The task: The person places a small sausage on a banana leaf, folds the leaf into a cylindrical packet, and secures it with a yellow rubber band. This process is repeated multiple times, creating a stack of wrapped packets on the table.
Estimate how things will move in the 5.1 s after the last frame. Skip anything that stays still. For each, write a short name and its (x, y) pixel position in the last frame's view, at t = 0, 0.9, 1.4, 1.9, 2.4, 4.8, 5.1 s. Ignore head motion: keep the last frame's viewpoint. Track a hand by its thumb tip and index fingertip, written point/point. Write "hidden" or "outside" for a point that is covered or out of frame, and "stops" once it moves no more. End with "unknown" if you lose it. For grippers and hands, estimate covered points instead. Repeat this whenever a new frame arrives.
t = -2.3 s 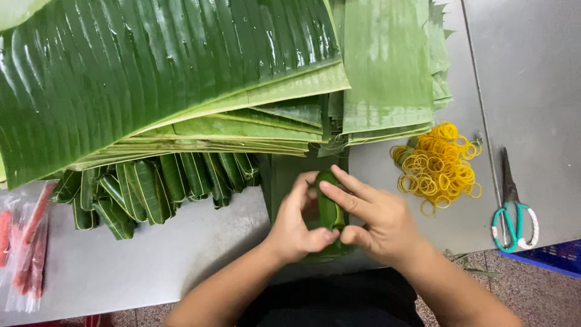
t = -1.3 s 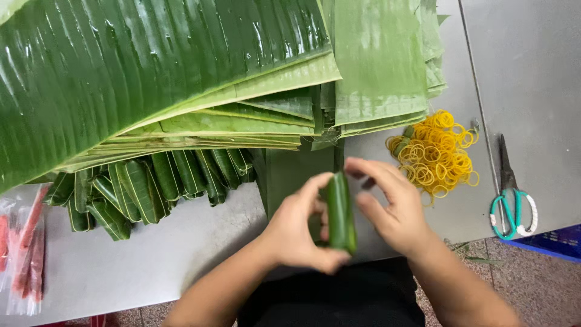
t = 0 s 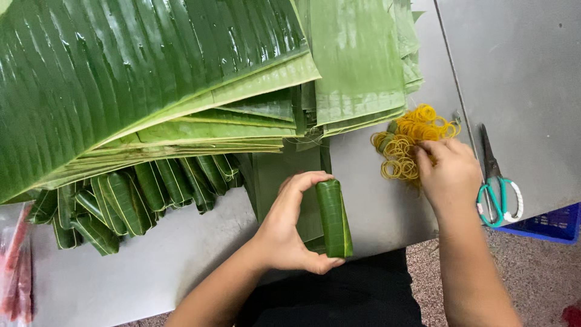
folded banana leaf packet: (334, 218) (310, 212) (321, 194) (302, 203) (325, 206) (116, 255) (116, 255)
large dark green banana leaf: (136, 77) (136, 77) (136, 77) (136, 77) (136, 77) (346, 49) (339, 120)
left hand: (337, 258)/(325, 177) (312, 260)/(326, 174) (314, 235)/(318, 163) (338, 230)/(280, 178) (336, 242)/(310, 169) (193, 198)/(186, 160) (243, 168)/(249, 150)
right hand: (421, 148)/(427, 147) (350, 200)/(343, 201) (328, 233)/(335, 230) (367, 201)/(344, 168) (339, 243)/(321, 201) outside (381, 167)/(375, 143)

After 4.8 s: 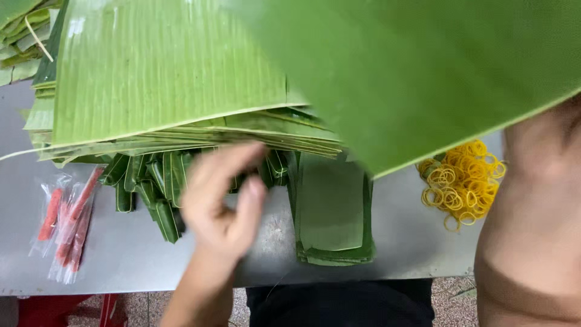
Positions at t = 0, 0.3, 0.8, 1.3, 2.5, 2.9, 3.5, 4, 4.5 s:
large dark green banana leaf: (418, 64) (391, 131) (368, 155) (355, 164) (337, 165) (316, 164) (267, 76) (453, 63) (428, 66)
narrow banana leaf strip: hidden hidden hidden hidden hidden (417, 164) (529, 178) (396, 168) (152, 151)
left hand: (262, 177)/(257, 143) (296, 162)/(300, 146) (274, 170)/(286, 157) (232, 166)/(247, 176) (320, 200)/(317, 175) (288, 168)/(293, 153) (304, 101)/(264, 76) (447, 128)/(448, 58) (117, 125)/(176, 100)
right hand: (560, 10)/outside (427, 181)/(422, 157) (411, 219)/(384, 201) (417, 276)/(398, 211) (355, 248)/(349, 219) (444, 207)/(422, 218) (541, 222)/(519, 233) unknown

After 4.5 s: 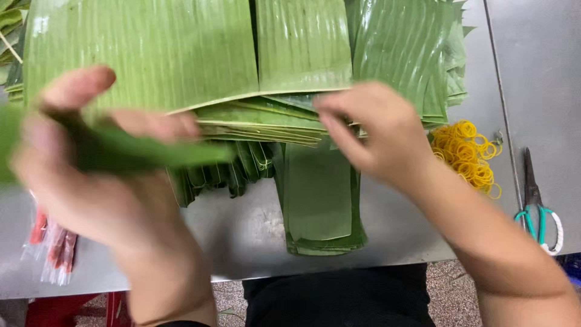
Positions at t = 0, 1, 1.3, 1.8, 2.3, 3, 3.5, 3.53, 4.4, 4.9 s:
narrow banana leaf strip: (113, 150) (156, 84) (144, 74) (236, 126) (284, 171) (259, 190) (232, 211) (226, 215) hidden hidden
light green banana leaf piece: (304, 44) (382, 147) (527, 110) (312, 117) (333, 145) (321, 124) (247, 159) (235, 166) (428, 216) (326, 232)
left hand: (72, 125)/(137, 98) (158, 65)/(173, 41) (142, 54)/(162, 34) (261, 135)/(302, 113) (342, 200)/(355, 193) (332, 164)/(365, 137) (302, 165)/(318, 143) (292, 166)/(307, 143) (341, 231)/(356, 218) (336, 228)/(345, 217)
right hand: (326, 129)/(321, 113) (359, 258)/(333, 217) (396, 242)/(387, 214) (380, 215)/(378, 211) (401, 183)/(394, 176) (411, 208)/(418, 196) (368, 214)/(376, 176) (365, 218)/(365, 190) (437, 226)/(414, 190) (339, 263)/(341, 222)

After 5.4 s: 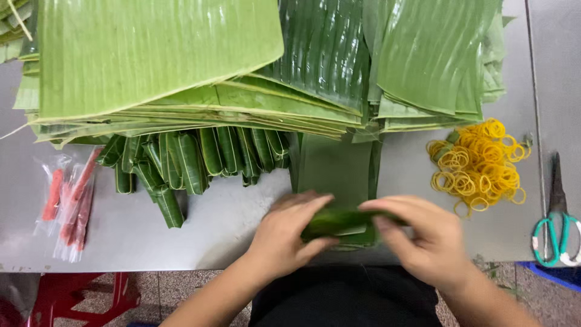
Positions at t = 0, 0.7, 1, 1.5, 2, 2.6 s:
light green banana leaf piece: (350, 221) (354, 181) (340, 186) (340, 183) (342, 183) (339, 188)
small sausage in clear wrapper: (84, 177) (84, 177) (84, 177) (83, 163) (212, 196) (339, 207)
left hand: (336, 245)/(334, 209) (105, 210)/(96, 201) (101, 212)/(91, 212) (77, 190)/(63, 189) (219, 222)/(216, 194) (306, 205)/(314, 205)
right hand: (377, 226)/(369, 208) (354, 215)/(344, 200) (342, 226)/(329, 209) (339, 226)/(328, 206) (331, 229)/(329, 199) (370, 220)/(357, 221)

